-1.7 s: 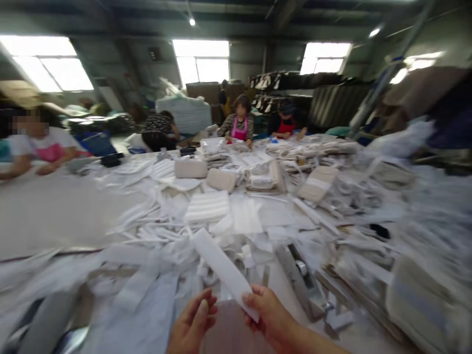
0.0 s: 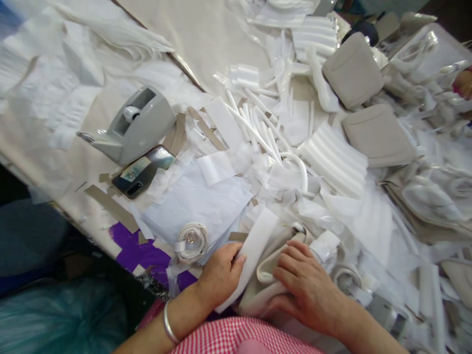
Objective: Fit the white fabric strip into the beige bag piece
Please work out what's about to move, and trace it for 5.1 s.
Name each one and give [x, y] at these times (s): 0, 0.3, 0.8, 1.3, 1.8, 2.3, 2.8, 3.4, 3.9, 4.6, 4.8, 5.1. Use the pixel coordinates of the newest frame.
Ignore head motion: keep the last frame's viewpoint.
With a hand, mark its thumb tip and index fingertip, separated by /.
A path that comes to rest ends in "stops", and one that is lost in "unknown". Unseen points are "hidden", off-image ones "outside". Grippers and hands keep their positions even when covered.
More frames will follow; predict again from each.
white fabric strip: [250, 256] [259, 257] [264, 256] [266, 258] [284, 251] [296, 249] [270, 265] [272, 270] [271, 273] [274, 282] [276, 284] [279, 282]
beige bag piece: [273, 287] [279, 286] [279, 291] [278, 297] [290, 299] [287, 302] [296, 314] [283, 320] [286, 327] [288, 332] stops
left hand: [244, 256]/[249, 254] [255, 257]/[257, 259] [272, 238]/[270, 239] [281, 243]/[273, 247] [285, 243]/[279, 244] [299, 246]/[294, 249] [249, 267]/[259, 267] [235, 300]/[254, 294] [250, 290]/[260, 291] [262, 297]/[262, 300] [267, 298]/[261, 299] [273, 296]/[264, 295]
right hand: [267, 304]/[277, 287] [269, 305]/[279, 293] [267, 308]/[281, 294] [266, 303]/[278, 289] [311, 245]/[313, 230] [303, 243]/[301, 229] [308, 276]/[301, 251] [281, 296]/[279, 301] [286, 293]/[285, 304] [287, 297]/[290, 313] [290, 299]/[292, 317] [292, 300]/[294, 316]

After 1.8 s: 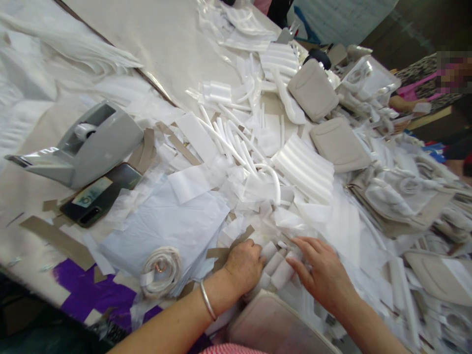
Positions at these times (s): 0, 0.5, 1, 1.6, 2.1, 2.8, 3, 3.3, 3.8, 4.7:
white fabric strip: [264, 267] [277, 264] [249, 288] [251, 293] [251, 297] [254, 307] [257, 309] [259, 306] [261, 304] [264, 296]
beige bag piece: [274, 321] [272, 324] [281, 339] [269, 348] outside outside outside outside outside [273, 348]
left hand: [264, 259]/[259, 260] [279, 260]/[275, 264] [226, 294]/[237, 292] [212, 337]/[232, 326] [229, 322]/[240, 320] [244, 325]/[244, 330] [249, 326]/[243, 328] [256, 321]/[246, 322] [259, 323]/[245, 326] [255, 320]/[252, 328]
right hand: [287, 259]/[289, 243] [282, 257]/[280, 241] [286, 296]/[277, 268] [260, 325]/[258, 331] [265, 320]/[265, 333] [266, 325]/[269, 343] [268, 327]/[272, 349] [271, 327]/[273, 347] [271, 324]/[271, 339] [273, 325]/[264, 317]

